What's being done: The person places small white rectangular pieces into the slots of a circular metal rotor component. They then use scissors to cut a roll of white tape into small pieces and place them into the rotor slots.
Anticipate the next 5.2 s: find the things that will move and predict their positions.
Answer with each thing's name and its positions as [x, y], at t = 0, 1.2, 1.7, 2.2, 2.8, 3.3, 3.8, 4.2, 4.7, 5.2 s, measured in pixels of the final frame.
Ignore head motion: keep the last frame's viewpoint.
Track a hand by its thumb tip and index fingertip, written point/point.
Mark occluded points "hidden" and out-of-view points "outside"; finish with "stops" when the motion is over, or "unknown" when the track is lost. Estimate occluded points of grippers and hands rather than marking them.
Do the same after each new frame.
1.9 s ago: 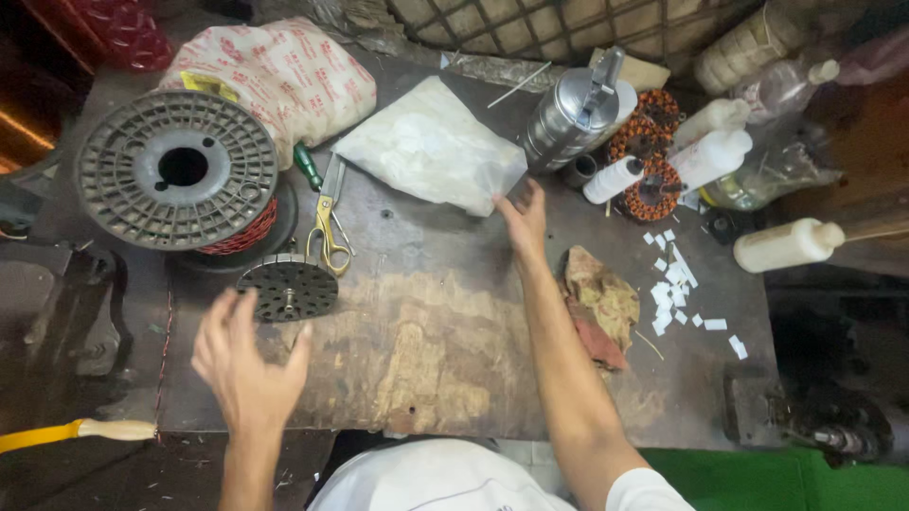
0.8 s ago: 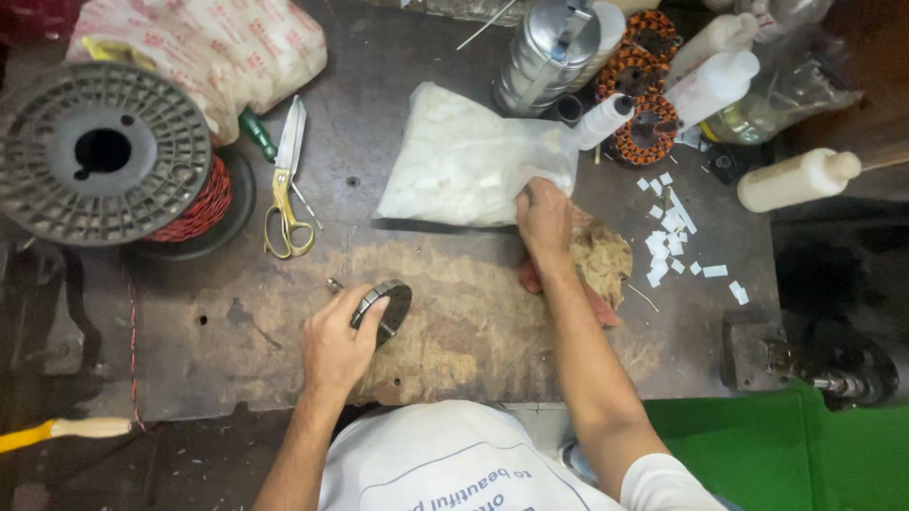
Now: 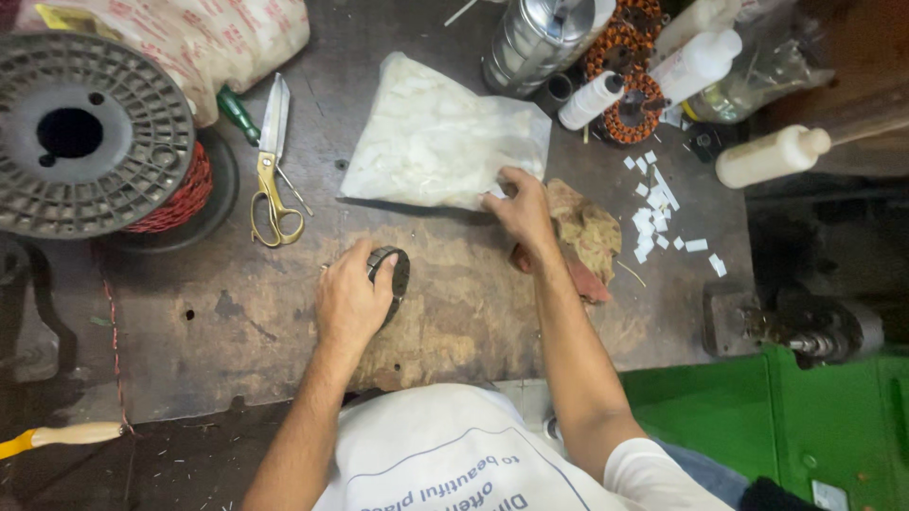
round slotted metal rotor: [385, 281] [362, 305] [376, 302] [361, 301] [359, 302] [361, 300] [360, 294] [358, 296] [354, 306] [360, 310]
small white rectangular piece: hidden [456, 273] [391, 287] [389, 277] [379, 289] [373, 288] [372, 284] hidden hidden hidden
left hand: [392, 256]/[375, 255] [350, 273]/[346, 274] [357, 290]/[354, 268] [354, 290]/[350, 271] [351, 301]/[364, 280] [351, 298]/[351, 264] [354, 296]/[348, 262] [348, 299]/[338, 268] [357, 298]/[324, 274] [369, 306]/[321, 276]
right hand: [487, 197]/[498, 184] [458, 276]/[451, 263] [395, 288]/[399, 253] [394, 280]/[399, 247] [385, 298]/[383, 284] [381, 288]/[384, 292] [379, 295]/[380, 290] [380, 285]/[381, 257] [484, 193]/[488, 181] [374, 235]/[376, 226]

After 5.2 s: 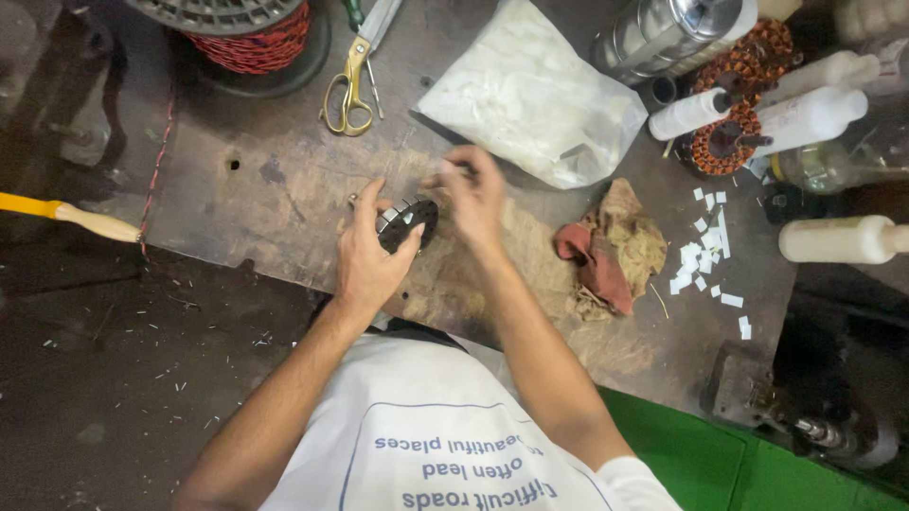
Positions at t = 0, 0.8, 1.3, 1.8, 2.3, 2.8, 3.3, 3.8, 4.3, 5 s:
round slotted metal rotor: [406, 229] [431, 265] [434, 268] [407, 231] [422, 220] [421, 215] [413, 217] [410, 208] [416, 210] [411, 216]
small white rectangular piece: hidden [461, 226] [460, 225] [451, 221] [440, 216] [424, 213] [419, 212] [423, 207] hidden hidden
left hand: [414, 230]/[382, 182] [438, 276]/[445, 256] [441, 280]/[441, 241] [411, 231]/[385, 172] [413, 202]/[409, 180] [411, 197]/[422, 176] [406, 208]/[407, 181] [407, 201]/[405, 175] [409, 205]/[402, 173] [415, 214]/[402, 180]
right hand: [441, 166]/[445, 158] [472, 218]/[474, 218] [469, 214]/[471, 216] [482, 201]/[486, 197] [440, 233]/[446, 223] [430, 218]/[430, 221] [426, 214]/[427, 219] [423, 221]/[427, 215] [438, 210]/[450, 192] [554, 165]/[556, 167]

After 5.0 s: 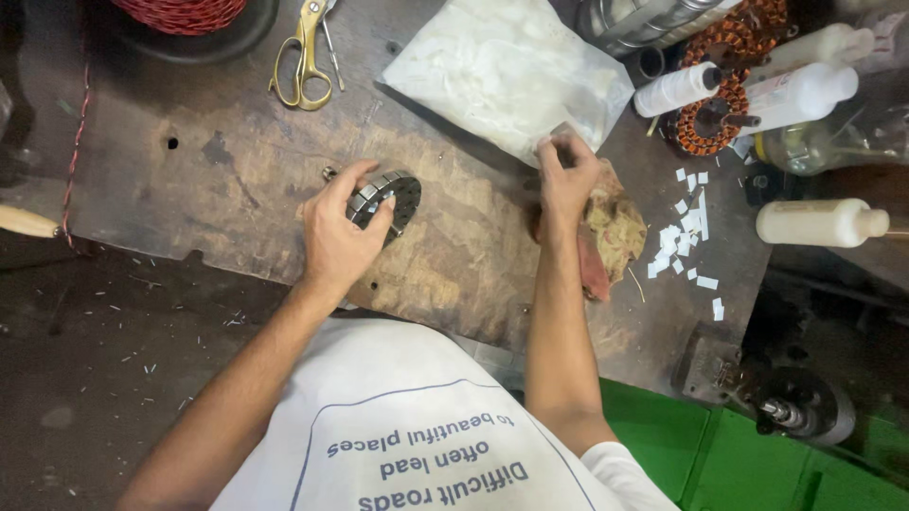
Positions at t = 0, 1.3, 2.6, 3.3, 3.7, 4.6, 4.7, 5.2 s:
round slotted metal rotor: [384, 204] [382, 207] [373, 211] [384, 218] [382, 213] [370, 201] [368, 203] [364, 208]
small white rectangular piece: hidden hidden hidden hidden [474, 184] [378, 190] [376, 192] [364, 194]
left hand: [388, 202]/[372, 164] [365, 198]/[369, 165] [379, 201]/[356, 162] [396, 190]/[383, 165] [373, 193]/[368, 174] [361, 199]/[361, 163] [356, 198]/[355, 163] [368, 203]/[344, 163]
right hand: [544, 142]/[545, 144] [392, 200]/[396, 204] [545, 134]/[558, 127] [565, 151]/[567, 139] [481, 194]/[483, 178] [379, 200]/[383, 195] [378, 210]/[383, 199] [418, 177]/[428, 163]

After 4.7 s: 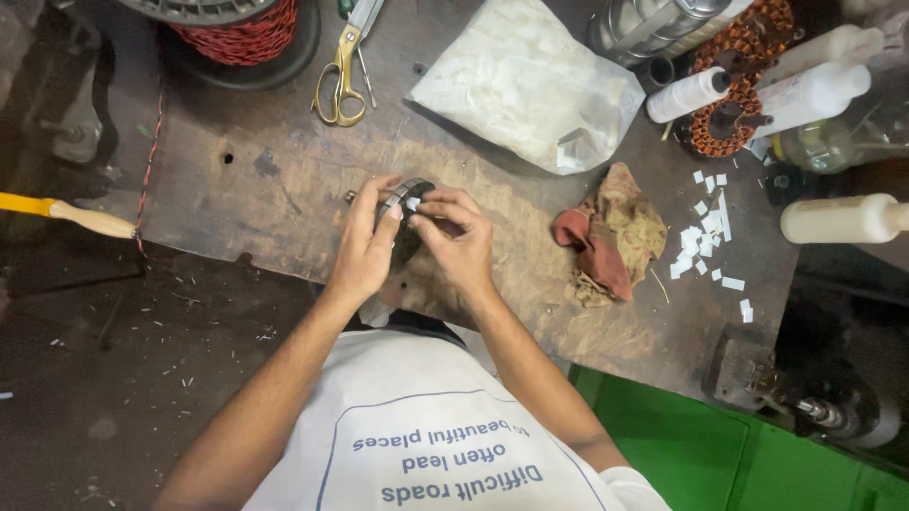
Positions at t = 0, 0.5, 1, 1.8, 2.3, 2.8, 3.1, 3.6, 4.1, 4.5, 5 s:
round slotted metal rotor: [405, 213] [402, 217] [395, 222] [402, 231] [390, 221] [394, 223] [392, 218] [391, 223] [391, 240] stops
small white rectangular piece: hidden hidden [553, 172] [413, 216] [396, 209] hidden hidden hidden hidden hidden hidden
small white rectangular piece: hidden hidden hidden hidden hidden hidden hidden [566, 157] [416, 238] [404, 223] [395, 224]
left hand: [394, 209]/[394, 178] [405, 213]/[384, 178] [397, 211]/[382, 182] [388, 219]/[400, 199] [378, 218]/[377, 188] [401, 217]/[372, 181] [393, 211]/[363, 179] [392, 213]/[371, 186] [392, 206]/[385, 197] [380, 227]/[373, 215] [372, 231]/[389, 215]
right hand: [413, 219]/[418, 210] [448, 190]/[457, 177] [558, 172]/[561, 159] [418, 220]/[422, 226] [399, 228]/[404, 215] [499, 179]/[499, 173] [547, 148]/[551, 140] [573, 160]/[576, 141] [424, 238]/[421, 229] [406, 238]/[409, 220] [398, 234]/[401, 224]

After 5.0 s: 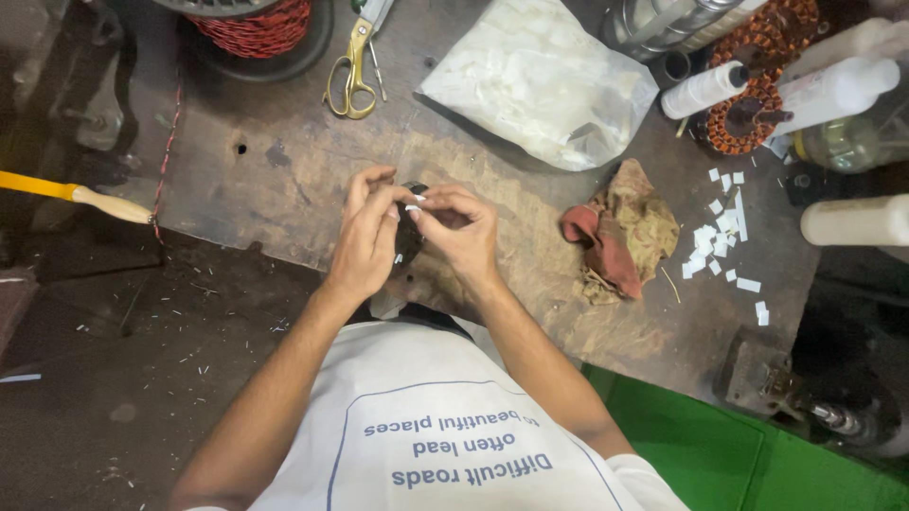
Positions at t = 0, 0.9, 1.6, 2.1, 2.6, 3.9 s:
round slotted metal rotor: [405, 223] [397, 211] [401, 216] [405, 225] [404, 221] [387, 210]
small white rectangular piece: hidden hidden hidden [583, 146] [420, 210] [385, 204]
left hand: [391, 211]/[408, 196] [383, 204]/[387, 176] [404, 204]/[384, 174] [415, 200]/[400, 178] [384, 209]/[387, 186] [396, 216]/[364, 176]
right hand: [415, 216]/[419, 206] [404, 210]/[405, 204] [567, 142]/[575, 137] [589, 158]/[593, 140] [422, 228]/[425, 211] [402, 212]/[406, 174]

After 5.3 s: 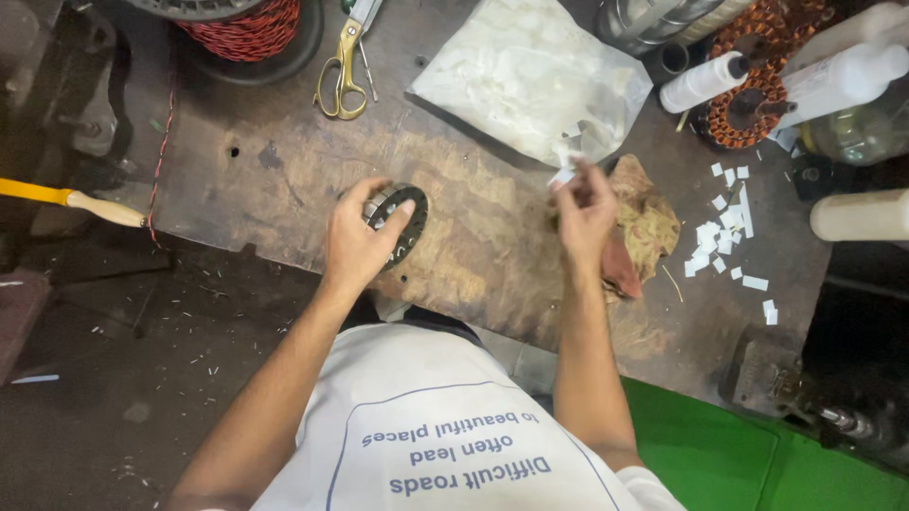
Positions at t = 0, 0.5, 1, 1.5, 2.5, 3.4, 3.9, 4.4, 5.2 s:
round slotted metal rotor: [396, 224] [403, 219] [395, 220] [391, 218] [397, 222] [380, 248] [405, 236] [416, 212] [411, 214]
green-handled screwdriver: [358, 34] [358, 34] [358, 34] [358, 34] [358, 34] [358, 34] [358, 34] [358, 34] [505, 45]
small white rectangular piece: [561, 177] [417, 212] [401, 211] [398, 204] hidden hidden hidden hidden hidden
left hand: [403, 204]/[391, 186] [387, 209]/[389, 188] [380, 209]/[385, 184] [379, 207]/[377, 178] [396, 207]/[375, 176] [381, 234]/[377, 208] [413, 216]/[411, 187] [399, 201]/[400, 187] [408, 204]/[407, 192]
right hand: [558, 183]/[564, 163] [422, 232]/[423, 212] [409, 217]/[410, 218] [402, 214]/[403, 207] [576, 165]/[580, 145] [525, 350]/[522, 332] [614, 264]/[580, 251] [432, 129]/[437, 124] [535, 155]/[528, 172]

